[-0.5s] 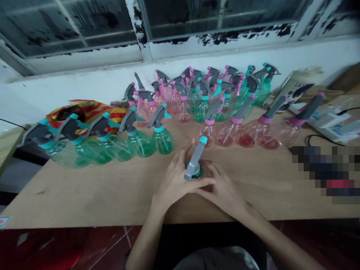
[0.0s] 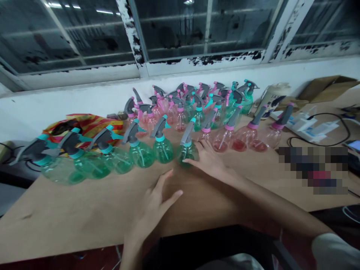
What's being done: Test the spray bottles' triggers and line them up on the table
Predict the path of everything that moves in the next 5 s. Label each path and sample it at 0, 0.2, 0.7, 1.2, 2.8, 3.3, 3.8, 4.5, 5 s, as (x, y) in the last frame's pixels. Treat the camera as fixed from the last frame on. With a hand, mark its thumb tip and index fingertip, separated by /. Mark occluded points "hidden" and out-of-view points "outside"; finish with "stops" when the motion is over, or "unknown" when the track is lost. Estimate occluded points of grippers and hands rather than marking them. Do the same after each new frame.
green spray bottle: (187, 148) (186, 144) (184, 140) stops
pink spray bottle: (206, 134) (206, 134) (204, 136) (206, 136) (214, 177) (213, 173) (209, 169) stops
left hand: (179, 190)/(173, 171) (177, 189)/(173, 173) (188, 180)/(188, 170) (202, 181)/(202, 172) (217, 169)/(223, 156) (215, 165)/(223, 156) (213, 162)/(220, 155) (213, 163)/(220, 151) (212, 163)/(219, 150)
right hand: (187, 159)/(191, 143) (186, 153)/(190, 140) (207, 140)/(210, 139) (203, 140)/(211, 133) (221, 181)/(217, 160) (212, 175)/(210, 159) stops

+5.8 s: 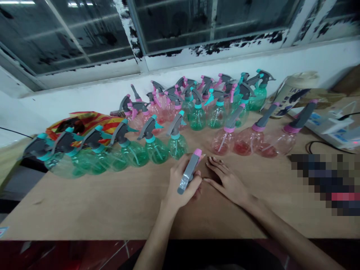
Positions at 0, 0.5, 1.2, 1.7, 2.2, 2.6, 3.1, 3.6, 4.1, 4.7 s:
pink spray bottle: (192, 180) (192, 179) (191, 180) (192, 179) (192, 180) (191, 179) (192, 179) (192, 179) (193, 179) (207, 177)
left hand: (197, 171)/(206, 160) (197, 173)/(205, 156) (198, 170)/(202, 169) (197, 172)/(205, 158) (197, 172)/(203, 157) (199, 165)/(202, 165) (199, 170)/(204, 156) (198, 170)/(203, 156) (201, 166)/(202, 168) (228, 177)/(218, 157)
right hand: (207, 180)/(205, 164) (206, 180)/(206, 164) (207, 180)/(206, 165) (207, 180)/(206, 165) (207, 180)/(206, 166) (207, 180)/(206, 165) (207, 180)/(206, 165) (208, 180)/(206, 165) (208, 181)/(205, 166) (209, 200)/(214, 172)

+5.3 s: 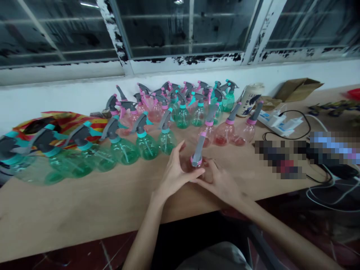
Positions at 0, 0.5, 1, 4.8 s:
pink spray bottle: (196, 162) (190, 139) (186, 134) (188, 133)
left hand: (202, 171)/(185, 142) (177, 189)/(173, 173) (181, 186)/(179, 173) unknown
right hand: (194, 178)/(200, 161) (188, 149)/(197, 140) (185, 142)/(198, 135) unknown

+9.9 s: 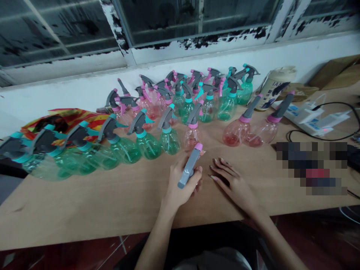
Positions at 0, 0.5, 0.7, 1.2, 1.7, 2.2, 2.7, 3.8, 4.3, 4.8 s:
pink spray bottle: (192, 175) (192, 175) (192, 176) (203, 175) (221, 169) (218, 135) (214, 127) stops
pink spray bottle: (239, 127) (239, 127) (239, 127) (239, 127) (239, 127) (239, 127) (239, 127) (246, 150) (202, 171) (177, 181)
left hand: (199, 167)/(204, 154) (200, 163)/(201, 163) (200, 164)/(203, 163) (223, 176)/(212, 151) (228, 185)/(204, 142) (201, 193)/(198, 176) (201, 192)/(200, 180) (218, 191)/(217, 175) (213, 182)/(200, 151) (182, 177)/(187, 161)
right hand: (215, 178)/(211, 168) (215, 178)/(210, 169) (213, 183)/(209, 170) (196, 198)/(202, 170) (217, 182)/(222, 164) (213, 146)/(226, 134) (209, 136)/(221, 126) (239, 154)/(254, 142) (197, 185)/(205, 169) (197, 194)/(201, 167)

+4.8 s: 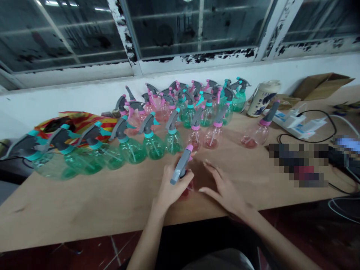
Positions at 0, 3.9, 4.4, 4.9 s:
right hand: (201, 189)/(204, 165) (207, 179)/(207, 166) stops

